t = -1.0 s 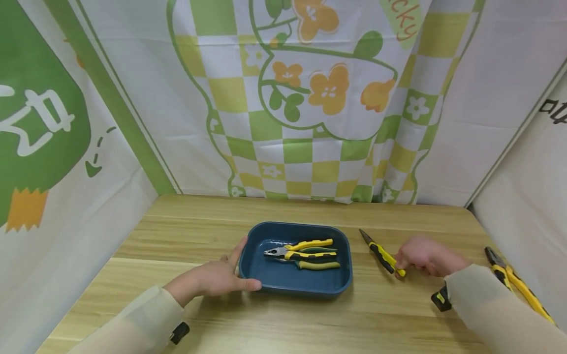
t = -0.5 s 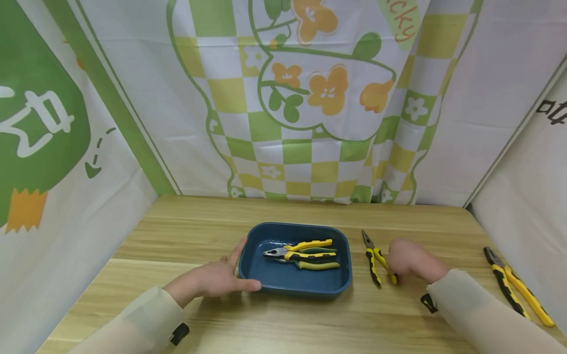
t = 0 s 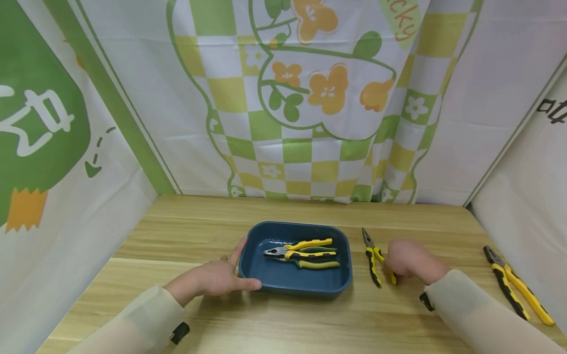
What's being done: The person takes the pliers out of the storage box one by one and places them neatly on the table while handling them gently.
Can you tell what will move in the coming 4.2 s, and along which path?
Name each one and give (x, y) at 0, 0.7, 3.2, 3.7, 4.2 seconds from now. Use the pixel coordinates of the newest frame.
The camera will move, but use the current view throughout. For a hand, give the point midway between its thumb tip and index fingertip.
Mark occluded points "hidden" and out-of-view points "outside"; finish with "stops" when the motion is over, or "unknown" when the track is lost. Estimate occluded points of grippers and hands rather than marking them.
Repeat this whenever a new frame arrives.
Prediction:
yellow and black needle-nose pliers: (376, 256) (374, 255) hidden hidden (489, 284)
right hand: (380, 265) (362, 254) unknown

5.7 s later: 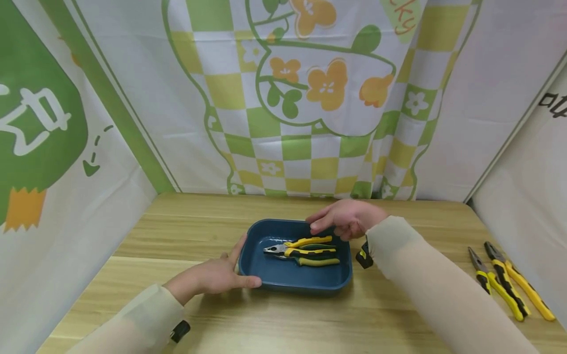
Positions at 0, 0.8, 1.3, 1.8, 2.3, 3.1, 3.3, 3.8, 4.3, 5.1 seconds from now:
yellow and black combination pliers: (299, 248) (299, 248) (299, 248) (299, 248) (301, 250) (303, 249) (302, 246) (308, 235) (335, 214) (378, 235)
right hand: (301, 222) (294, 233) (295, 242) (305, 244) (323, 248) (315, 244) (315, 243) (322, 238) (344, 228) (383, 247)

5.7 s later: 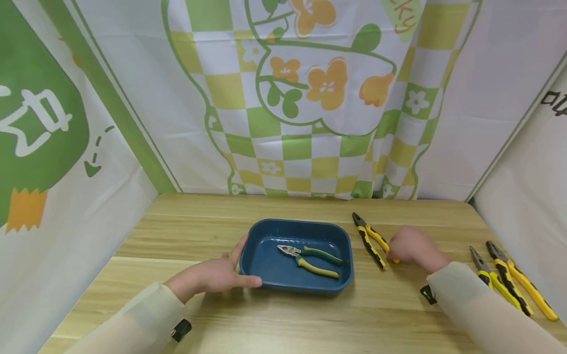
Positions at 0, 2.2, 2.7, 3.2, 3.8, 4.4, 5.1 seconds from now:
yellow and black combination pliers: (371, 239) (444, 275) (453, 277) (463, 279) (466, 279) stops
green and yellow pliers: (307, 258) (307, 258) (307, 258) (307, 258) (307, 258) (307, 258) (288, 268)
right hand: (384, 254) (423, 272) unknown

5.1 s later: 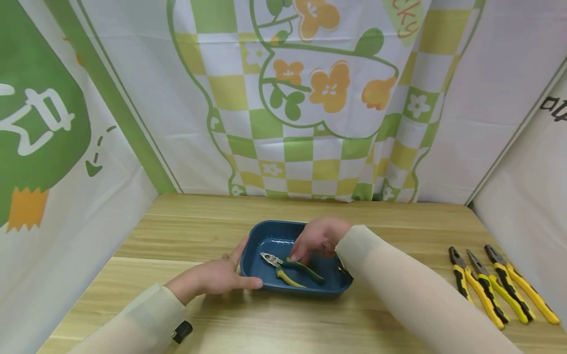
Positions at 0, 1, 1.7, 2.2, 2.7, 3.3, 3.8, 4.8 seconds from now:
green and yellow pliers: (290, 269) (283, 270) (282, 271) (283, 268) (285, 258) (298, 244) (327, 228) (394, 252)
right hand: (285, 255) (284, 266) (285, 269) (286, 267) (283, 255) (294, 244) (320, 227) (389, 256)

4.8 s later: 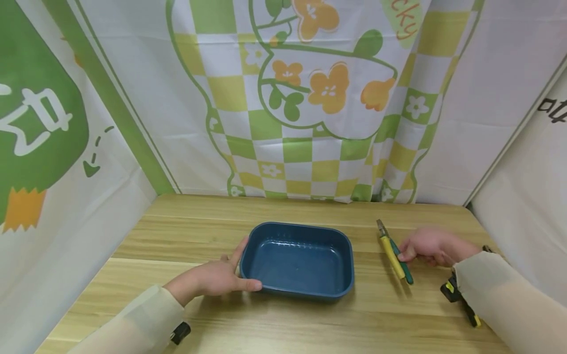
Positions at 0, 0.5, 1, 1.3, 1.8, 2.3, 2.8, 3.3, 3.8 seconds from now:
green and yellow pliers: (393, 253) (403, 273) (400, 277) (399, 277) (395, 273) (413, 274) (430, 275) (436, 276) hidden
blue plastic storage box: (297, 261) (297, 261) (297, 261) (297, 261) (297, 261) (297, 260) (297, 260) (300, 264) (304, 270)
right hand: (388, 257) (404, 276) (403, 279) (400, 279) (375, 280) (393, 281) (407, 283) (414, 284) unknown

